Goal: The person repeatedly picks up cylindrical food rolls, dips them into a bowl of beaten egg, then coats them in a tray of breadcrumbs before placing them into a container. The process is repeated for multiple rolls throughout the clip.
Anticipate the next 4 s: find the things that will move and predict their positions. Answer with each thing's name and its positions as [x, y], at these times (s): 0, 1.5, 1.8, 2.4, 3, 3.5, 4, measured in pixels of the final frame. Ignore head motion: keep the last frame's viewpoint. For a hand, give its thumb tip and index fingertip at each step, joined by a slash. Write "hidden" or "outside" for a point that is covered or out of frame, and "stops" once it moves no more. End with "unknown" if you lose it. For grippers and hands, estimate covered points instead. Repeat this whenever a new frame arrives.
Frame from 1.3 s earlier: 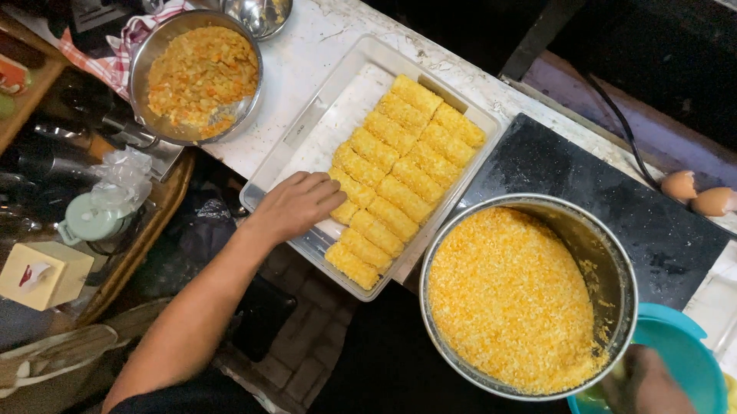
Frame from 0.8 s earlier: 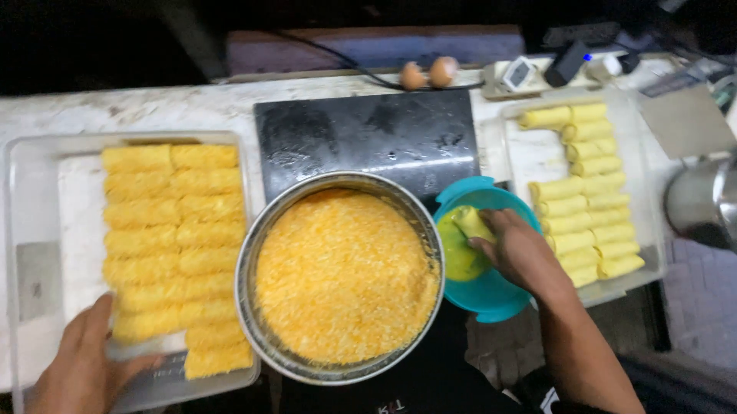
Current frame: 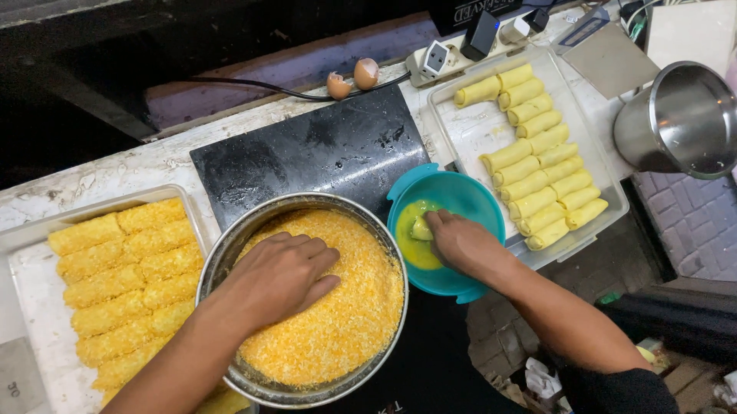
yellow food roll: [423, 228] [330, 311] [322, 304] [328, 288] [333, 272] [323, 250] [312, 228]
yellow food roll: [506, 155] [506, 155] [506, 155] [506, 155] [506, 157] [508, 160] [468, 218]
left hand: [335, 279]/[327, 274] [330, 228]/[327, 215] [340, 231]/[339, 226] [348, 342]/[364, 300] [355, 286]/[338, 254] [338, 273]/[324, 236] [314, 251]/[300, 230]
right hand: [437, 244]/[432, 223] [373, 334]/[365, 325] [454, 310]/[448, 301] [515, 230]/[517, 225] [490, 170]/[497, 150] [518, 169]/[507, 154] [473, 229]/[469, 199]

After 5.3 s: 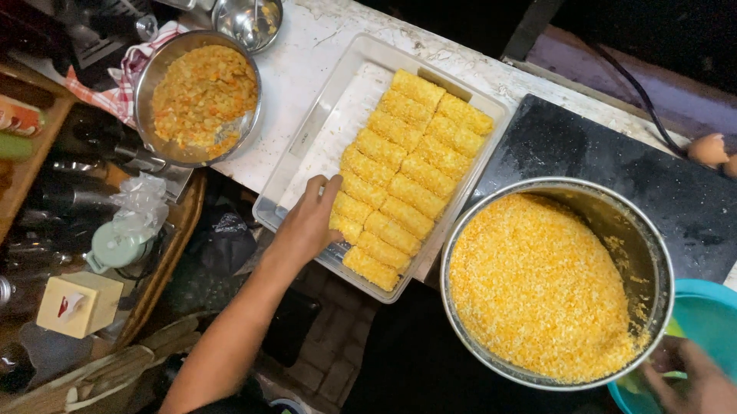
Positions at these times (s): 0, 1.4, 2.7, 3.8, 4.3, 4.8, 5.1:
yellow food roll: [668, 339] outside [634, 351] [619, 350] outside [580, 281] [565, 285]
left hand: [339, 240]/[339, 180] [599, 282]/[613, 258] [584, 274]/[595, 256] [589, 262]/[580, 254] [590, 251]/[589, 238] [576, 229]/[590, 218] [623, 261]/[585, 260]
right hand: [635, 363]/[656, 348] outside [650, 382]/[639, 336] [646, 376]/[648, 373] outside [633, 338]/[608, 281] outside/[664, 383]

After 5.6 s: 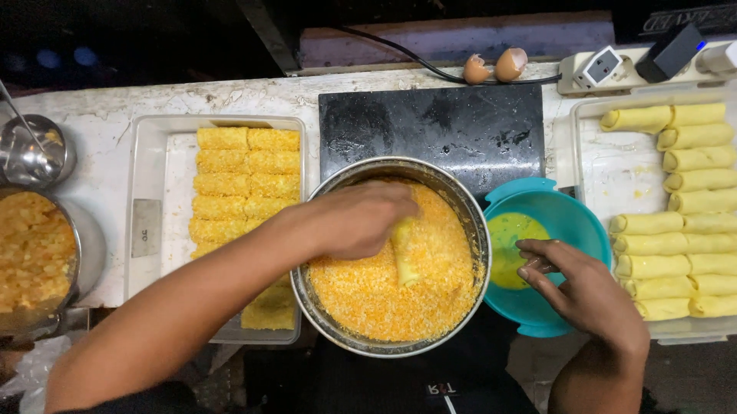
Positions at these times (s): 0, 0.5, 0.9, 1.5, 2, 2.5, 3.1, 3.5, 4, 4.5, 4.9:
yellow food roll: [408, 251] [407, 244] [397, 259] [411, 249] [405, 255] [401, 223] [187, 160] [169, 175] [215, 319] [219, 314] [222, 315]
yellow food roll: [646, 223] [646, 223] [646, 223] [646, 223] [642, 224] [678, 230] [531, 237] [553, 240] [574, 230] [556, 234] [539, 237]
left hand: [373, 236]/[401, 225] [412, 291]/[392, 207] [398, 301]/[391, 221] [410, 280]/[440, 235] [417, 290]/[424, 239] [406, 252]/[405, 201] [207, 175]/[181, 143] [182, 183]/[157, 159] [203, 333]/[217, 300] [219, 324]/[193, 307] [208, 317]/[190, 299]
right hand: [525, 275]/[520, 249] [525, 283]/[519, 253] [551, 287]/[549, 260] [641, 235]/[642, 209] [636, 239]/[638, 222] [679, 243]/[661, 207] [527, 255]/[522, 220] [541, 255]/[544, 217] [554, 236]/[548, 210] [547, 250]/[543, 228] [522, 260]/[531, 231]

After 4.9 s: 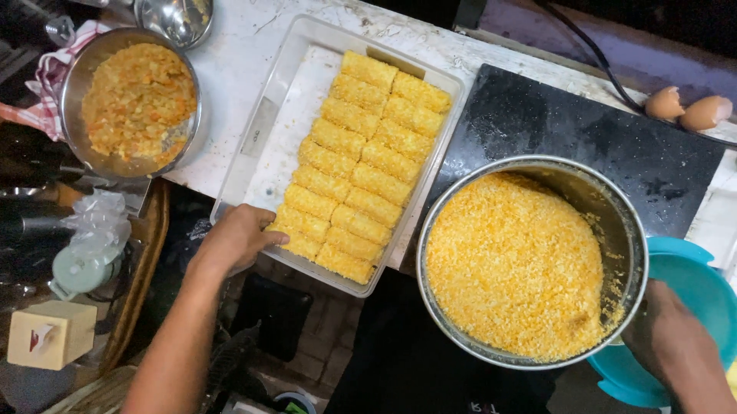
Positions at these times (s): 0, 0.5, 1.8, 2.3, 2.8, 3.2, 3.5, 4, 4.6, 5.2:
yellow food roll: [296, 244] [369, 251] stops
yellow food roll: [637, 300] [620, 297] [610, 309] [592, 307] [631, 291] [617, 298] [637, 288] [590, 317] [608, 322] [628, 327]
left hand: [287, 242]/[270, 217] [346, 211]/[336, 191] [558, 259]/[566, 244] [552, 261]/[559, 244] stops
right hand: [618, 316]/[638, 291] [635, 307]/[649, 286] [656, 317]/[662, 287] [601, 320]/[611, 301] [641, 307]/[656, 293] [645, 317]/[644, 291] [629, 305]/[674, 283] [592, 314]/[592, 283] [629, 324]/[637, 347] [638, 338]/[647, 345]

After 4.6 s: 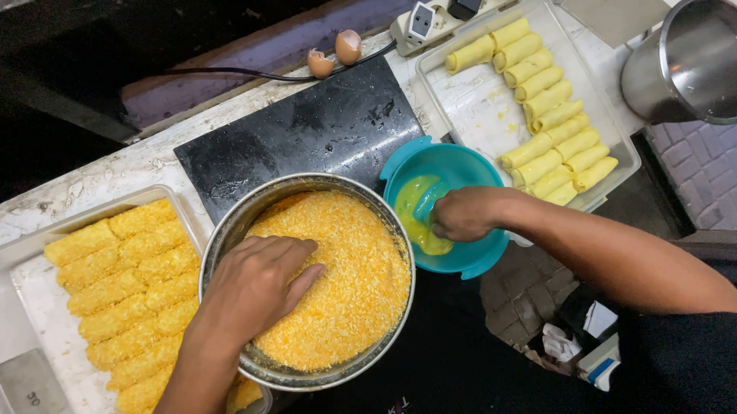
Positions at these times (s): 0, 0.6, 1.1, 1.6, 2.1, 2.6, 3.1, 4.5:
yellow food roll: [431, 235] [439, 229] [439, 220] [477, 206] [323, 292] [319, 288] [334, 273] [308, 227]
yellow food roll: [470, 54] [470, 54] [470, 54] [470, 54] [470, 54] [470, 54] [470, 54] [496, 120]
left hand: [321, 269]/[314, 248] [319, 266]/[312, 248] [321, 267]/[314, 247] [299, 248]/[299, 230] [319, 212]/[319, 199] [331, 218]/[345, 210] [356, 293]/[346, 248] [317, 248]/[305, 213]
right hand: [433, 230]/[455, 236] [436, 242]/[447, 238] [427, 237]/[416, 223] [489, 218]/[472, 186] [362, 317]/[347, 323] [458, 219]/[453, 229] [554, 138]/[550, 132] [495, 135]/[487, 110]

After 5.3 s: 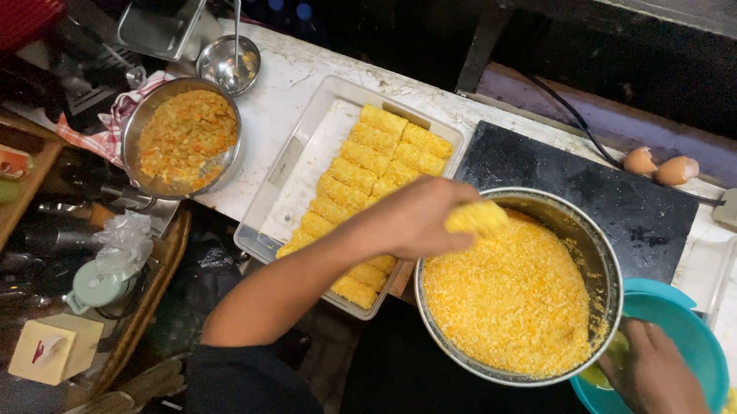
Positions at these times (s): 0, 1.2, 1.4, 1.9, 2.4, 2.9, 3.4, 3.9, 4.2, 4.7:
yellow food roll: [476, 219] [365, 116] [423, 129] stops
yellow food roll: [614, 348] [625, 334] [622, 328] [618, 322] [607, 348] [578, 334] [595, 356] [646, 367] [654, 353] [660, 337]
left hand: [467, 239]/[479, 207] [358, 117]/[343, 89] [424, 126]/[426, 85] [538, 288]/[553, 275] [532, 281]/[535, 276] [530, 277]/[535, 271] stops
right hand: [598, 352]/[617, 321] [608, 357]/[645, 326] [621, 353]/[637, 338] [611, 346]/[638, 322] [623, 352]/[610, 345] [601, 364]/[597, 334] [609, 376]/[591, 351] [655, 379]/[613, 358] [641, 375]/[622, 344] [680, 344]/[652, 310]

